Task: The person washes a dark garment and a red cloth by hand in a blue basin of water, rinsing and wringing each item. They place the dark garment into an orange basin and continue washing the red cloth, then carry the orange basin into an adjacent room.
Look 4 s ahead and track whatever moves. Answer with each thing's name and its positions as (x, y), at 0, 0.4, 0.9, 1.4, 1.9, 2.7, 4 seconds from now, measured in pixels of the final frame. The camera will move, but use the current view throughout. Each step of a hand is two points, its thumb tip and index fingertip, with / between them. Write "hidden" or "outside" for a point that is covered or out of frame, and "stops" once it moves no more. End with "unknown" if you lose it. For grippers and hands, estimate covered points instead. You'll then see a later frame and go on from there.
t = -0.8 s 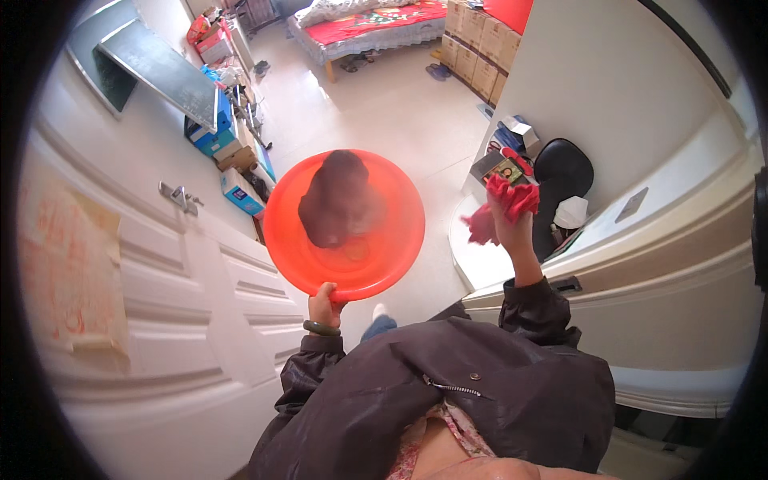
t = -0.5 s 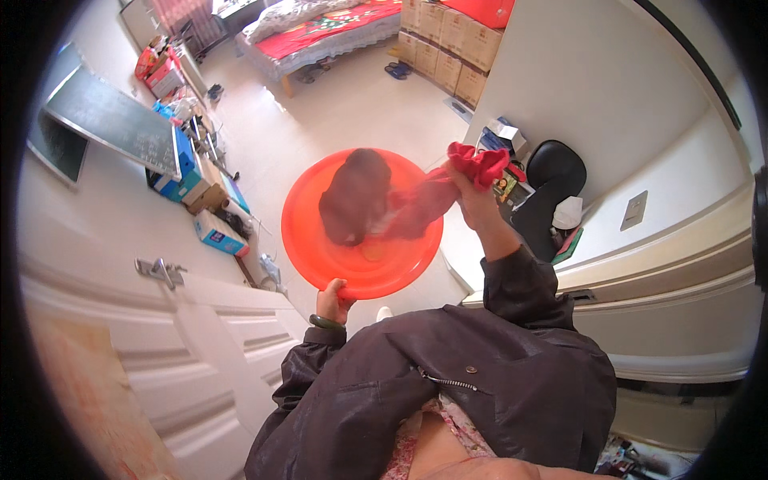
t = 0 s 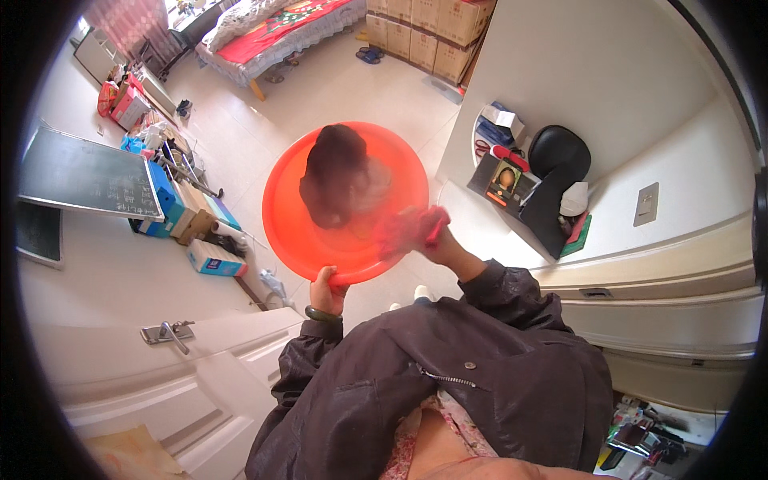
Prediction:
orange basin with wet clothes: (346, 202) (337, 189) (354, 181) (351, 176) (342, 180) (336, 183) (327, 202)
red cloth: (410, 230) (415, 217) (429, 212) (412, 206) (401, 207) (395, 205) (392, 222)
left hand: (329, 268)/(331, 266) (323, 258)/(325, 258) (331, 249)/(333, 250) (329, 247)/(332, 247) (327, 252)/(326, 252) (322, 255)/(323, 256) (316, 274)/(317, 276)
right hand: (399, 245)/(400, 222) (415, 229)/(430, 182) (427, 223)/(421, 204) (527, 185)/(525, 173) (524, 185)/(520, 174) (526, 186)/(523, 172) (513, 187)/(512, 172)

